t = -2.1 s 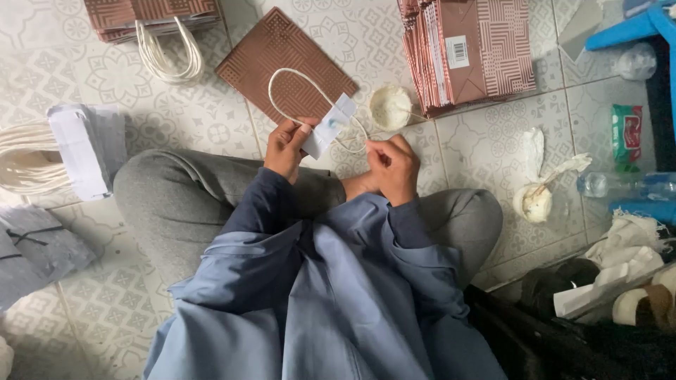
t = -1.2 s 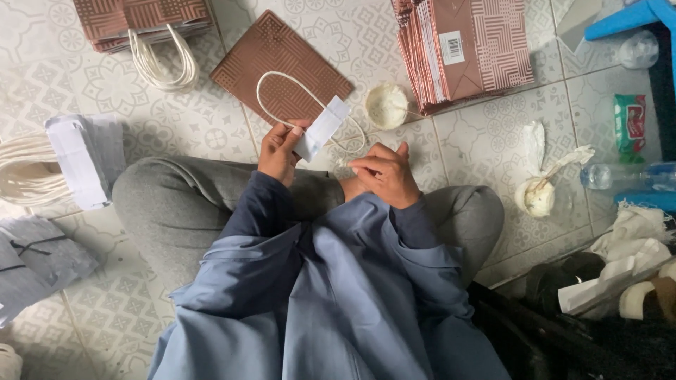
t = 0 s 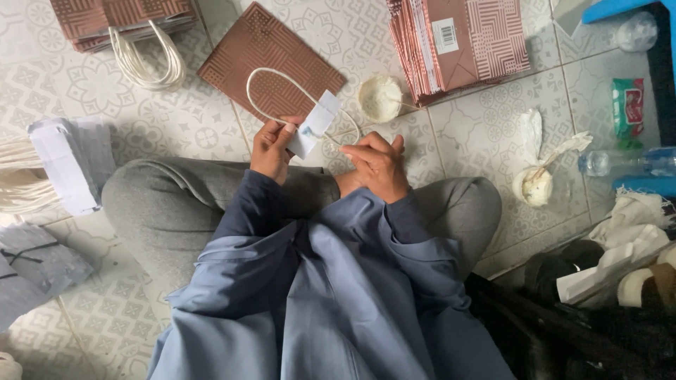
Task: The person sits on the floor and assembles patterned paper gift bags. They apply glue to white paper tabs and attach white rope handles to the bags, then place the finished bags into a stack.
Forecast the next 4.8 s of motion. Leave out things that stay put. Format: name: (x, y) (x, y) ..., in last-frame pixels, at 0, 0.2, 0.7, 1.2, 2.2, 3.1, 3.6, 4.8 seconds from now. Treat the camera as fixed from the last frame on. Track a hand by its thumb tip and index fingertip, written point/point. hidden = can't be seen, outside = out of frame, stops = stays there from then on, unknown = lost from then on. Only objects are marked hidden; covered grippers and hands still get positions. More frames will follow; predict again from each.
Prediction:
white rope handle with paper tab: (294, 108) (297, 109) (291, 108) (292, 106) (293, 108) (341, 135) (404, 116) (310, 110)
thin blue-tipped glue brush: (325, 139) (342, 124) (324, 144) (347, 120) (379, 106) (393, 106) stops
left hand: (294, 125)/(299, 121) (297, 127)/(301, 122) (292, 124)/(296, 119) (293, 122)/(298, 118) (294, 123)/(298, 119) (323, 141)/(331, 119) (316, 128)/(318, 121) (285, 123)/(293, 112)
right hand: (349, 152)/(340, 147) (363, 138)/(358, 130) (348, 159)/(336, 153) (363, 145)/(357, 134) (391, 125)/(397, 118) (359, 145)/(361, 129) (416, 123)/(415, 119) (331, 126)/(326, 118)

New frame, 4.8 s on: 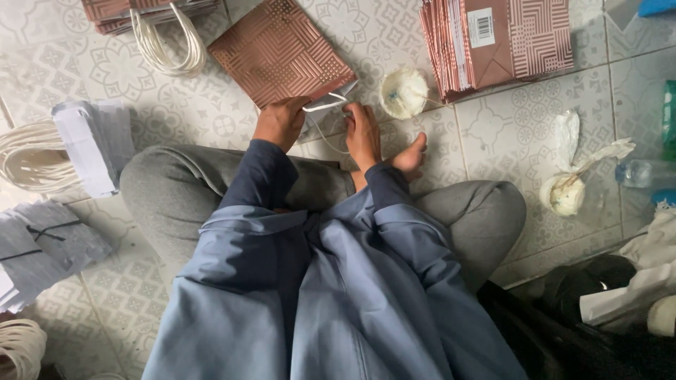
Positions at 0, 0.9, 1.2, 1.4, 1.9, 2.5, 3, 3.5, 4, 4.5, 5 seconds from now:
white rope handle with paper tab: (328, 99) (329, 104) (329, 104) (329, 106) (330, 109) (330, 109) (330, 109) (329, 109) (335, 119) (336, 134) (336, 134)
left hand: (301, 111)/(311, 100) (307, 114)/(313, 104) (307, 115)/(313, 104) (307, 116)/(313, 105) (308, 118)/(313, 106) (307, 117)/(313, 106) (307, 117)/(312, 105) (306, 116)/(313, 107) (310, 124)/(314, 110) (342, 92)/(345, 73) (334, 76)/(346, 46)

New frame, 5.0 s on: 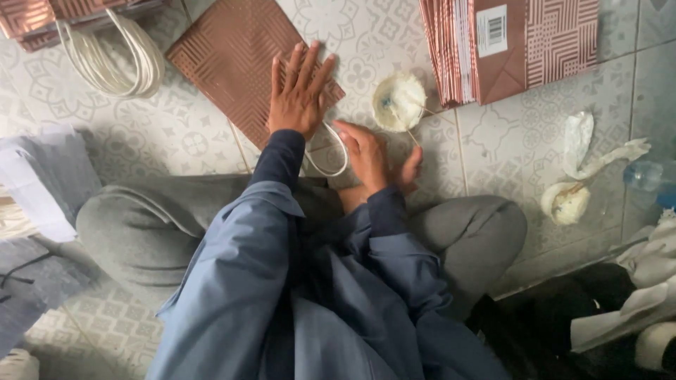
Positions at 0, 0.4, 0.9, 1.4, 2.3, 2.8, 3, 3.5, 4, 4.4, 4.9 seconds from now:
copper patterned paper gift bag: (254, 65) (254, 68) (251, 74) (247, 69) (262, 75) (279, 86) (283, 81) outside outside stops
white rope handle with paper tab: (325, 150) (325, 150) (325, 150) (325, 150) (325, 150) (342, 167) (347, 181) (129, 84) (114, 62) stops
copper patterned paper gift bag: (536, 44) (536, 44) (536, 44) (536, 44) (536, 44) (536, 44) (536, 44) (536, 44) (536, 44) (536, 44) (528, 15)
left hand: (320, 90)/(333, 56) (328, 85)/(330, 53) (326, 64)/(312, 32) (317, 59)/(295, 27) (304, 141)/(255, 117) (270, 154)/(225, 134) (265, 147)/(219, 116) (23, 58)/outside (4, 22)/outside (298, 57)/(284, 11) (479, 58)/(473, 18)
right hand: (343, 133)/(335, 123) (336, 136)/(333, 132) (333, 133)/(333, 135) (330, 115)/(332, 88) (308, 120)/(325, 79) (327, 104)/(339, 94) (351, 132)/(357, 112) outside (176, 15)/outside (433, 64)/(449, 20) (568, 55)/(604, 42)

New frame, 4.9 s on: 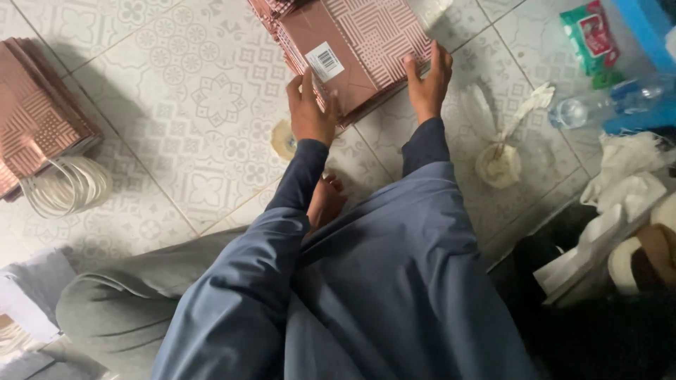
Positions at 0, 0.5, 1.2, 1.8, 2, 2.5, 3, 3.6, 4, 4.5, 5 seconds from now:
copper patterned paper gift bag: (361, 47) (368, 49) (366, 44) (394, 34) (381, 45) (368, 18) (353, 30) (239, 167) (193, 189) (205, 178) (200, 173)
left hand: (333, 91)/(309, 68) (353, 94)/(329, 58) (340, 101)/(330, 72) (344, 69)/(337, 40) (326, 95)/(325, 53) (319, 59)/(316, 36) (320, 28)/(295, 14) (204, 189)/(161, 175) (150, 193)/(141, 198) (191, 191)/(176, 181) (192, 183)/(179, 164)
right hand: (410, 61)/(435, 41) (407, 65)/(434, 46) (453, 69)/(474, 58) (425, 75)/(392, 65) (415, 77)/(396, 68) (365, 59)/(379, 35) (385, 45)/(384, 21) (277, 158)/(279, 122) (219, 188)/(220, 154) (232, 183)/(257, 157) (235, 193)/(238, 166)

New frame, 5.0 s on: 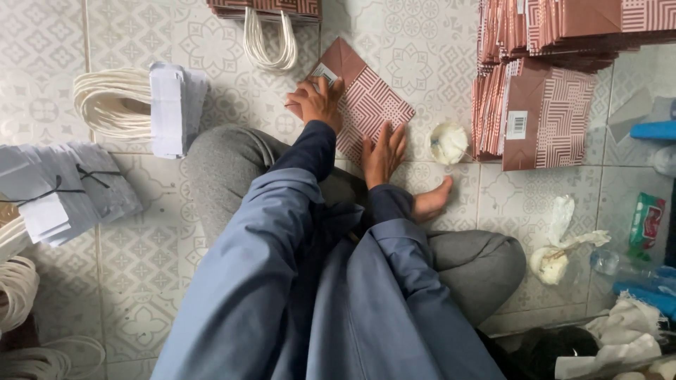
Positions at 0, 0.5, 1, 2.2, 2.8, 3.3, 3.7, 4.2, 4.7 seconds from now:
thin blue-tipped glue brush: hidden hidden hidden hidden (466, 161) (466, 161) (466, 161) (466, 161) (486, 144)
white rope handle with paper tab: hidden hidden (141, 109) (143, 108) (355, 102) (387, 124) (379, 117) (384, 125) (388, 120)
white rope handle with paper tab: hidden hidden hidden hidden (346, 104) (379, 125) (381, 108) (377, 112) (372, 117)
left hand: (333, 105)/(339, 82) (316, 100)/(312, 90) (193, 150)/(148, 145) (167, 148)/(134, 148) (347, 127)/(335, 123) (356, 142)/(363, 126) (390, 141)/(386, 118) (386, 144)/(390, 141) (412, 165)/(411, 119)
right hand: (365, 138)/(388, 121) (346, 125)/(356, 131) (182, 103)/(178, 80) (191, 102)/(191, 80) (392, 121)/(400, 116) (409, 153)/(411, 149) (398, 156)/(397, 151) (455, 179)/(464, 164) (476, 154)/(475, 147)

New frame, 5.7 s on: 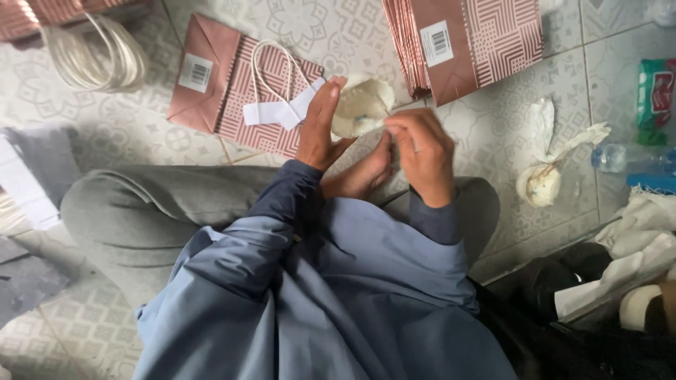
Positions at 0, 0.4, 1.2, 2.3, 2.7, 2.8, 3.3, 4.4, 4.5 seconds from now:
thin blue-tipped glue brush: (377, 121) (403, 126) (451, 97) (317, 115) (306, 125) (301, 132) (302, 131) (310, 119) (294, 130)
small white glue cup: (360, 107) (379, 110) (382, 92) stops
left hand: (365, 126)/(339, 88) (379, 126)/(362, 93) (387, 116)/(361, 69) (294, 132)/(276, 116) stops
right hand: (392, 119)/(384, 120) (403, 126)/(397, 122) (453, 103)/(450, 96) (340, 120)/(341, 111) (329, 135)/(331, 133) (325, 139)/(324, 139) (325, 142)/(323, 141) (325, 134)/(326, 140) (314, 141)/(314, 145)

